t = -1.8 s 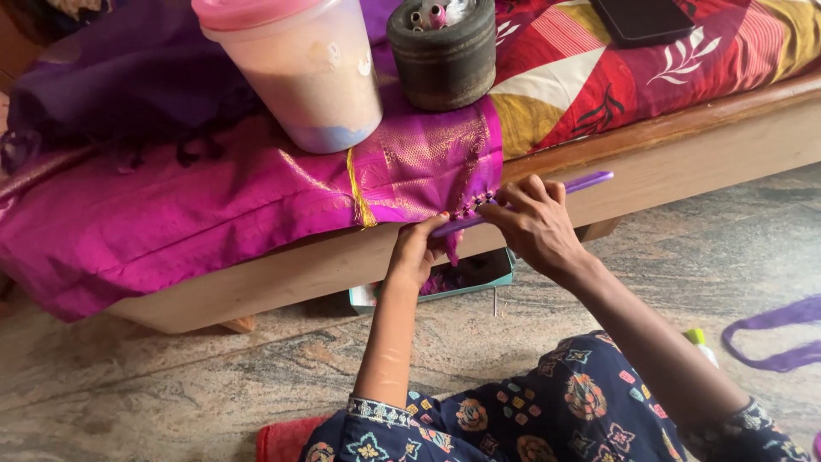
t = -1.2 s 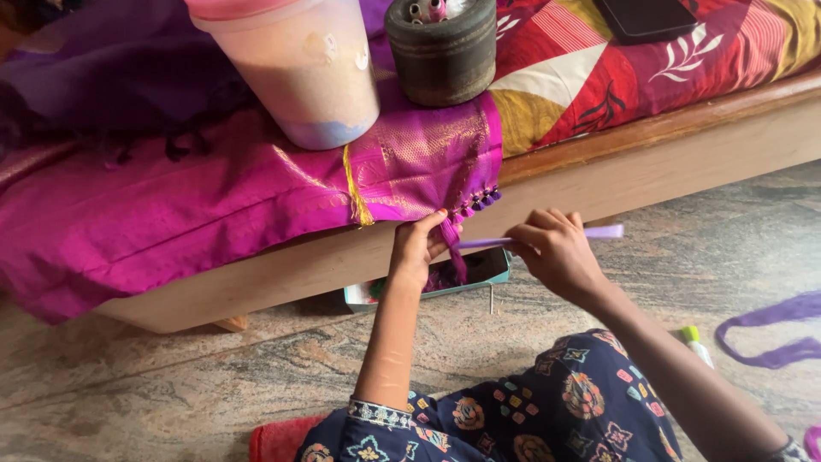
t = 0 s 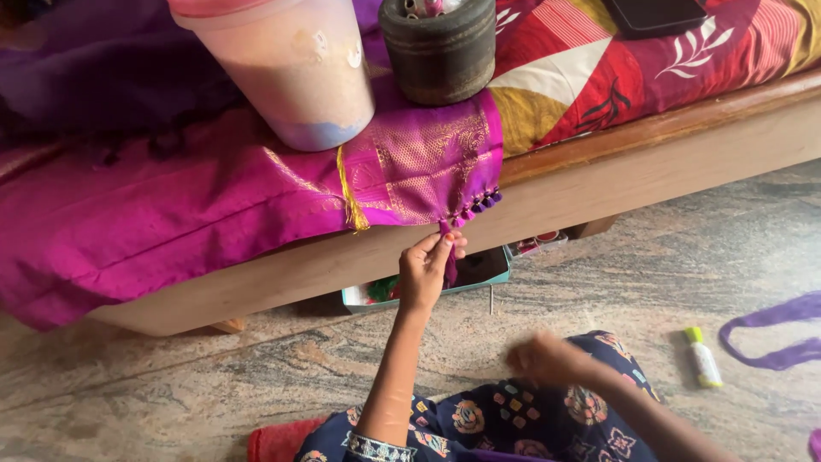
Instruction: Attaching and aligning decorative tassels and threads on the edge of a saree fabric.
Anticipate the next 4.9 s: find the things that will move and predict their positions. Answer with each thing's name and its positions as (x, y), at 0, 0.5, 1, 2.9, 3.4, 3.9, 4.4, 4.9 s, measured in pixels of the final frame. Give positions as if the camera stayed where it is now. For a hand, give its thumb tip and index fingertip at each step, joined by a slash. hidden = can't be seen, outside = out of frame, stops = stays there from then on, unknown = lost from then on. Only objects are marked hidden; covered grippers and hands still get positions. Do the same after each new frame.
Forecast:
magenta thread bundle: (450, 261) (459, 264) (471, 272) (457, 256) (462, 265) (463, 256) (463, 259) (461, 263)
left hand: (449, 237)/(459, 234) (453, 247)/(459, 234) (457, 225)/(465, 229) stops
right hand: (519, 364)/(510, 365) (455, 232)/(444, 240) (462, 239)/(451, 245) (463, 387)/(462, 392) unknown

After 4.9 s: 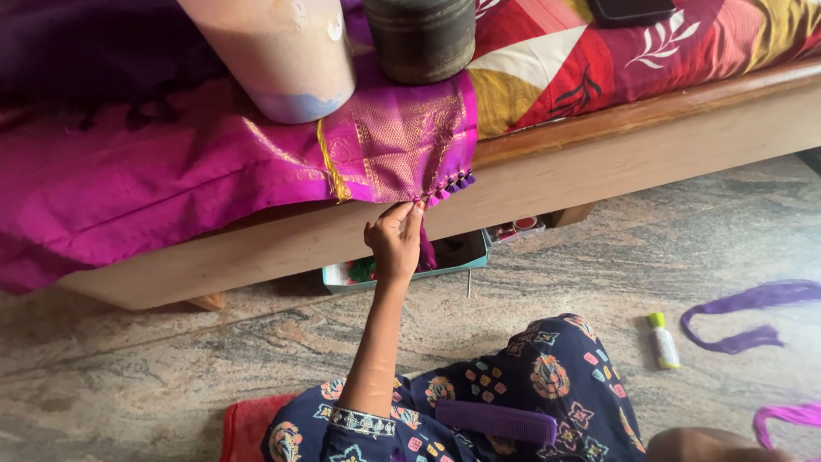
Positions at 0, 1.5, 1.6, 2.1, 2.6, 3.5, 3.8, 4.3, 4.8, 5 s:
right hand: (581, 356)/(585, 367) (376, 186)/(396, 189) (379, 186)/(399, 191) (425, 209)/(422, 198) (397, 194)/(399, 194) (438, 208)/(430, 201) (394, 189)/(396, 193) (420, 206)/(417, 199) (442, 208)/(439, 206) (445, 215)/(447, 220)

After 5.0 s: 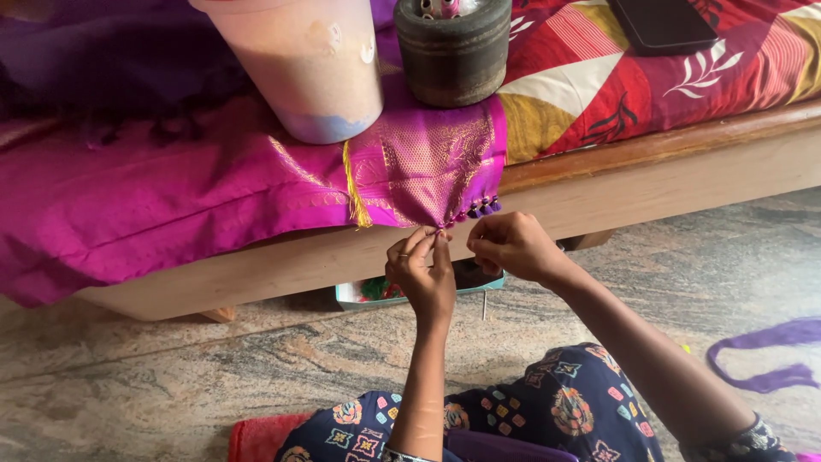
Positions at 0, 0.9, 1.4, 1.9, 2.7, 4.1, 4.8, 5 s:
left hand: (441, 236)/(446, 236) (446, 236)/(448, 235) (438, 230)/(446, 232) (441, 228)/(441, 234) (434, 221)/(433, 218) (432, 220)/(440, 223) (428, 221)/(424, 229) (428, 218)/(425, 225)
right hand: (472, 243)/(473, 249) (473, 241)/(461, 232) (470, 230)/(461, 218) (454, 221)/(450, 221) (457, 216)/(453, 219) (443, 230)/(443, 220) (457, 228)/(459, 228) (452, 231)/(455, 231)

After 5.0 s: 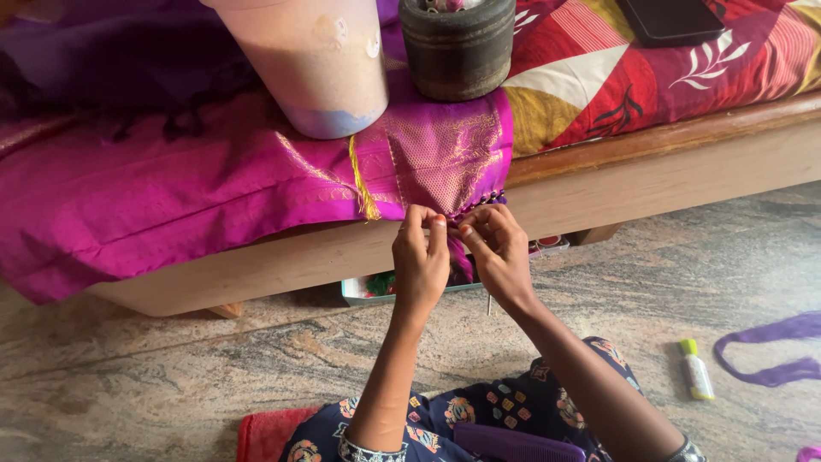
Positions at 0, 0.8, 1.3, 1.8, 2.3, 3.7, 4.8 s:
left hand: (441, 214)/(437, 221) (445, 215)/(440, 210) (442, 215)/(436, 214) (444, 217)/(443, 215) (448, 213)/(449, 211) (431, 198)/(450, 206) (434, 217)/(436, 223)
right hand: (465, 227)/(467, 227) (460, 215)/(456, 201) (455, 215)/(454, 202) (463, 218)/(460, 210) (463, 221)/(462, 210) (476, 217)/(477, 215) outside

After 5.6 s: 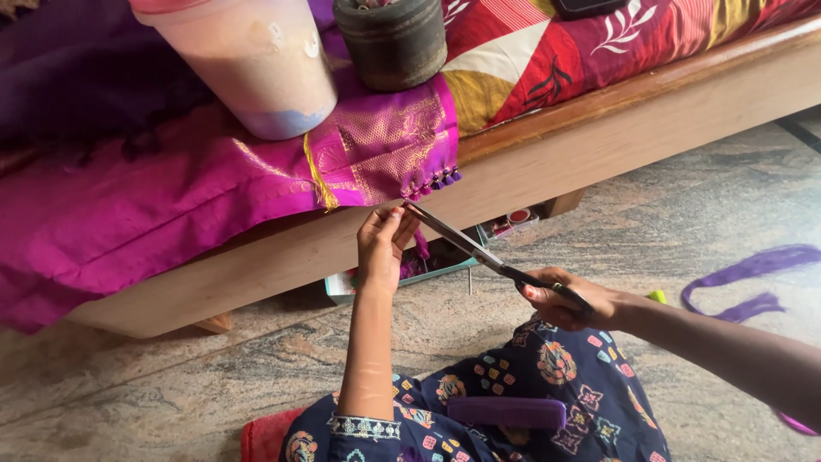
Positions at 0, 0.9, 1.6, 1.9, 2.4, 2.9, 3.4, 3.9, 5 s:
large black-handled scissors: (500, 266) (512, 255) (503, 202) (493, 190) (482, 190) (482, 194) (486, 201) (488, 219) hidden
magenta thread bundle: (421, 240) (421, 240) (413, 236) (410, 235) (407, 237) (410, 237) (412, 239) (406, 247) (429, 294)
left hand: (396, 211)/(398, 212) (402, 207)/(402, 204) (402, 206)/(416, 205) (402, 207)/(416, 204) (402, 209)/(415, 207) (402, 211)/(413, 208) (404, 215)/(414, 211) (396, 223)/(406, 218) (387, 258)/(394, 257)
right hand: (526, 287)/(542, 299) (538, 288)/(554, 297) (542, 240)/(553, 212) (526, 225)/(533, 199) (518, 221)/(531, 196) (522, 230)/(532, 205) (528, 238)/(538, 211) (525, 256)/(533, 233) (474, 328)/(478, 338)

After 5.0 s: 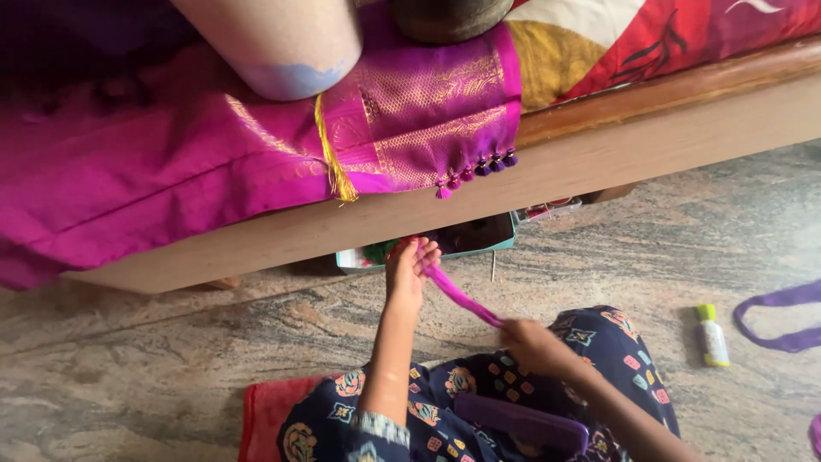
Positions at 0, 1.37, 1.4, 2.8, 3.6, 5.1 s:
magenta thread bundle: (462, 296) (593, 365) stops
left hand: (415, 242)/(424, 241) (462, 190)/(475, 193) (464, 190)/(476, 193) (458, 192)/(470, 192) (470, 192)/(470, 186) (493, 176)/(502, 186)
right hand: (506, 334)/(509, 344) (503, 235)/(491, 234) (502, 218)/(489, 216) (540, 161)/(537, 155) (503, 189)/(509, 164) (549, 150)/(537, 143)

